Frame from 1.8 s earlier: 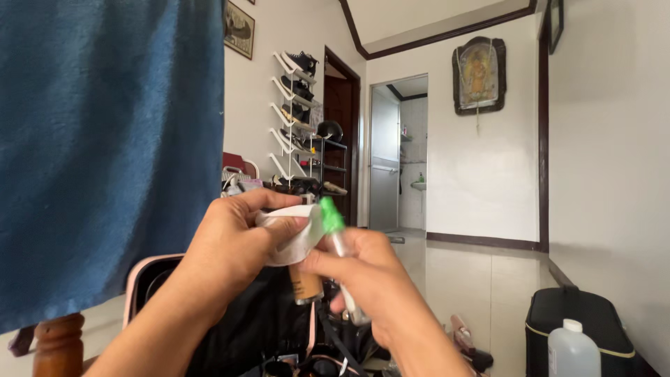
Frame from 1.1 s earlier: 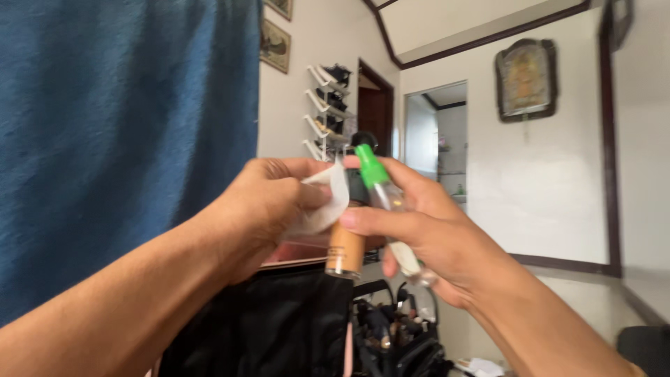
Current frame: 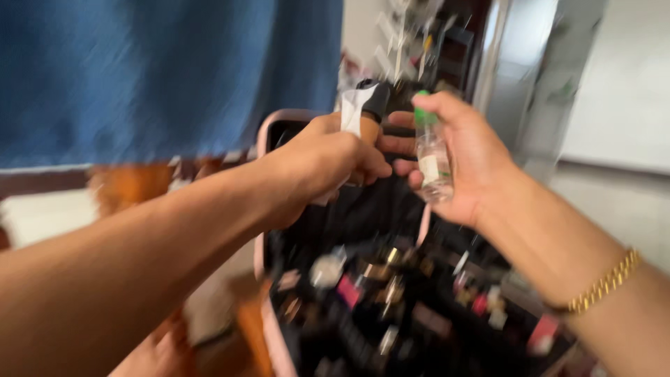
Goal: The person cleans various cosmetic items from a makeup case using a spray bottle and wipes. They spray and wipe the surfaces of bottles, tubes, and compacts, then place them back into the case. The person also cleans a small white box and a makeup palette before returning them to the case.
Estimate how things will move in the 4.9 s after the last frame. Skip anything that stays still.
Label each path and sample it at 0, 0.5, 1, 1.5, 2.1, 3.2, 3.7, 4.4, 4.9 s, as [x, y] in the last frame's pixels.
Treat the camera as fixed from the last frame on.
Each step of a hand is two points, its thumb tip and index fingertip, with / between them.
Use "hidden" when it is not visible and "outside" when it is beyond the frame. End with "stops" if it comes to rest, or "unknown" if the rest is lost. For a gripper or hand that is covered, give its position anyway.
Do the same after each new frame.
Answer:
clear spray bottle with green top: [431, 152] [372, 288] [322, 354] [331, 370] [324, 376] [317, 370] [360, 287] [501, 78] [488, 112]
white wipe: [353, 120] [292, 236] [319, 220] [344, 226] [314, 122] [334, 162] [332, 156] [387, 105] [391, 127]
foundation bottle with black cap: [366, 120] [299, 232] [325, 209] [350, 215] [324, 119] [343, 157] [344, 152] [408, 106] [410, 115]
beige concealer tube with white cap: hidden hidden hidden hidden hidden hidden [336, 354] [438, 86] [461, 112]
purple and silver makeup tube: hidden hidden hidden hidden hidden hidden [351, 368] [440, 119] [452, 143]
left hand: [378, 167]/[379, 156] [304, 283]/[304, 281] [321, 264]/[322, 252] [356, 268]/[349, 265] [339, 175]/[335, 164] [347, 211]/[343, 205] [349, 203]/[347, 201] [449, 103]/[453, 107] [425, 170]/[425, 156]
right hand: [418, 98]/[392, 122] [328, 284]/[334, 295] outside/[325, 376] outside outside outside [336, 323]/[328, 311] [450, 67]/[440, 58] [433, 81]/[419, 89]

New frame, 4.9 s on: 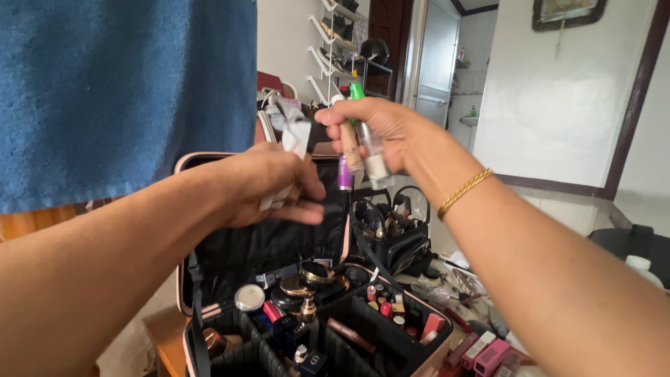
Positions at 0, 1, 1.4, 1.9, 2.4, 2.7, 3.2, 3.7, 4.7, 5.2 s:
clear spray bottle with green top: [368, 138] [316, 294] [289, 334] [297, 347] [387, 173] [410, 90] [400, 20] [434, 17] [362, 64] [361, 76]
white wipe: [291, 152] [228, 332] [213, 360] [220, 375] [292, 192] [343, 93] [325, 38] [285, 25] [320, 86] [302, 94]
foundation bottle with black cap: [306, 141] [259, 320] outside outside hidden hidden hidden hidden hidden hidden
beige concealer tube with white cap: [349, 138] [307, 313] [300, 350] [302, 354] [368, 160] [391, 86] [381, 20] [418, 9] [340, 77] [328, 95]
purple and silver makeup tube: [344, 162] [311, 329] [327, 346] [343, 272] [360, 191] [381, 115] [366, 54] [400, 52] [372, 92] [343, 95]
left hand: [320, 186]/[322, 174] [245, 327]/[265, 324] [222, 359]/[240, 355] outside/[249, 374] [316, 180]/[312, 183] [339, 39]/[373, 73] outside/[313, 14] outside [282, 74]/[341, 49] [275, 82]/[326, 62]
right hand: [322, 115]/[316, 119] [269, 317]/[276, 297] outside/[257, 339] outside/[278, 357] [337, 142]/[341, 150] [354, 73]/[362, 69] [339, 6]/outside outside [306, 67]/[334, 72] [298, 63]/[317, 70]

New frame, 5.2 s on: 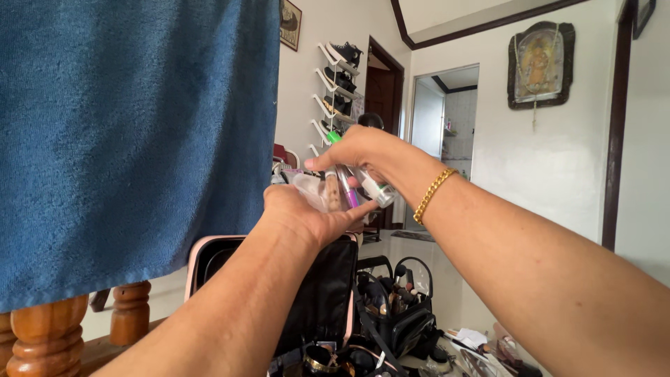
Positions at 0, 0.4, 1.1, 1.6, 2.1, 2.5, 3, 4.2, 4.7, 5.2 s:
clear spray bottle with green top: [362, 173] [374, 173] [400, 164] [393, 169] [356, 172] [358, 176] [361, 173] [396, 130] [396, 153] [365, 180]
white wipe: [311, 191] [323, 199] [327, 168] [311, 161] [305, 155] [299, 159] [321, 144] [327, 163] [328, 175] [312, 138]
beige concealer tube with white cap: [333, 188] [334, 199] [330, 173] [321, 163] [319, 158] [312, 156] [327, 155] [302, 128] [282, 132] [301, 138]
purple and silver makeup tube: [347, 188] [355, 201] [342, 169] [329, 158] [329, 153] [322, 150] hidden [368, 129] [371, 153] [346, 194]
left hand: [288, 182]/[332, 163] [309, 193]/[349, 189] [312, 162]/[352, 163] [287, 156]/[333, 142] [287, 152]/[334, 134] [287, 154]/[327, 140] [316, 141]/[337, 163] [286, 120]/[304, 151] [286, 123]/[310, 152] [287, 127]/[330, 147]
right hand: [308, 163]/[324, 167] [332, 177]/[338, 174] [395, 116]/[395, 135] [371, 123]/[358, 112] [336, 138]/[327, 134] [339, 148]/[334, 145] [325, 135]/[329, 123] [359, 104]/[368, 105] [356, 127]/[359, 124] [324, 170]/[324, 169]

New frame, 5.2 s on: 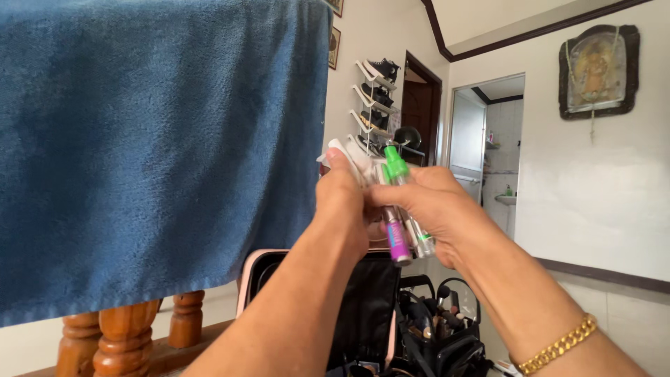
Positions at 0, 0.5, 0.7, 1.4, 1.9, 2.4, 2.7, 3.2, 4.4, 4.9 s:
clear spray bottle with green top: [410, 204] [414, 214] [420, 217] [421, 247] [417, 245] [428, 245] [424, 232] [433, 210] [442, 104] [410, 169]
white wipe: [356, 162] [372, 160] [358, 167] [367, 157] [347, 155] [355, 144] [350, 146] [374, 170] [370, 176] [350, 171]
beige concealer tube with white cap: [345, 162] [360, 186] [363, 182] [375, 180] [375, 174] [388, 156] [390, 146] [368, 146] [371, 180] [364, 155]
purple and silver makeup tube: [392, 218] [405, 235] [410, 229] [422, 223] [424, 225] [440, 222] [430, 202] [416, 212] [393, 111] [339, 159]
left hand: [333, 153]/[372, 170] [331, 129]/[360, 160] [331, 147]/[360, 151] [359, 136]/[367, 132] [326, 156]/[352, 149] [325, 136]/[349, 141] [333, 142]/[367, 133] [361, 147]/[386, 157] [335, 161]/[389, 157] [332, 155]/[363, 151]
right hand: [370, 195]/[369, 194] [373, 203]/[371, 208] [380, 195]/[377, 203] [395, 184]/[381, 194] [401, 183]/[384, 192] [417, 180]/[396, 191] [415, 165]/[397, 169] [392, 175]/[394, 183] [396, 83]/[407, 78] [365, 164]/[384, 161]

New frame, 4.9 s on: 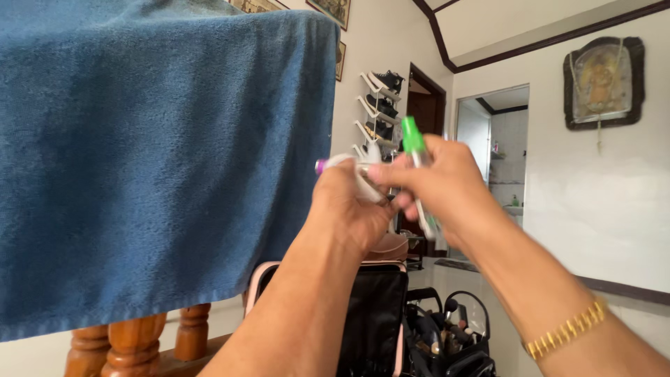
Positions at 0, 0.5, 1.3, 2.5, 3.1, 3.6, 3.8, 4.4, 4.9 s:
clear spray bottle with green top: [422, 178] [410, 197] [421, 201] [418, 252] [431, 247] [438, 229] [427, 219] [441, 222] [467, 175]
white wipe: [361, 178] [361, 149] [378, 154] [355, 128] [396, 133] [395, 179] [397, 141] [411, 157] [398, 146]
beige concealer tube with white cap: [375, 162] [381, 161] [394, 158] [394, 178] [414, 179] [409, 168] [410, 166] [413, 159] [406, 154]
purple and silver makeup tube: [351, 167] [348, 155] [375, 156] hidden hidden [384, 158] [376, 138] [397, 154] [392, 136]
left hand: [343, 163]/[374, 159] [332, 138]/[372, 160] [379, 147]/[401, 154] [350, 126]/[372, 157] [390, 132]/[395, 165] [412, 169]/[412, 175] [396, 140]/[384, 161] [412, 156]/[423, 171] [397, 133]/[402, 160]
right hand: [377, 173]/[395, 169] [372, 181]/[378, 197] [381, 172]/[396, 176] [390, 213]/[383, 222] [405, 205]/[401, 219] [398, 187]/[401, 197] [396, 185]/[391, 196] [398, 188]/[395, 192] [414, 148]/[417, 161]

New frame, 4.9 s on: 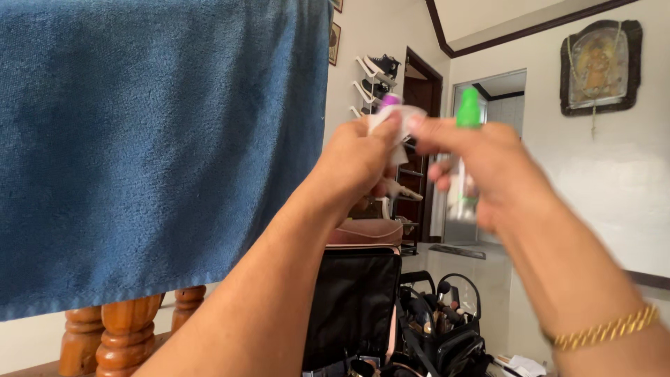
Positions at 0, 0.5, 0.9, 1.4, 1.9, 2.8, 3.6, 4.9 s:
clear spray bottle with green top: [465, 157] [444, 127] [458, 115] [481, 96] [462, 98] [483, 104] [473, 124] [372, 258]
white wipe: [396, 128] [364, 97] [341, 87] [395, 92] [353, 158] [416, 161] [395, 173] hidden
beige concealer tube with white cap: [403, 135] [395, 130] [397, 124] [422, 113] [392, 132] [422, 141] [414, 134] [331, 302]
purple and silver makeup tube: [389, 117] [389, 111] [397, 103] [425, 88] [392, 108] [419, 104] [410, 109] [320, 291]
left hand: [394, 114]/[399, 143] [365, 93]/[363, 134] [335, 84]/[362, 133] [392, 87]/[390, 120] [346, 140]/[372, 159] [441, 123]/[444, 146] [398, 80]/[391, 165] [349, 292]/[336, 297]
right hand: [412, 130]/[414, 143] [392, 104]/[389, 107] [404, 89]/[409, 97] [427, 81]/[432, 83] [399, 98]/[406, 93] [425, 99]/[426, 96] [426, 101]/[420, 103] [334, 259]/[333, 253]

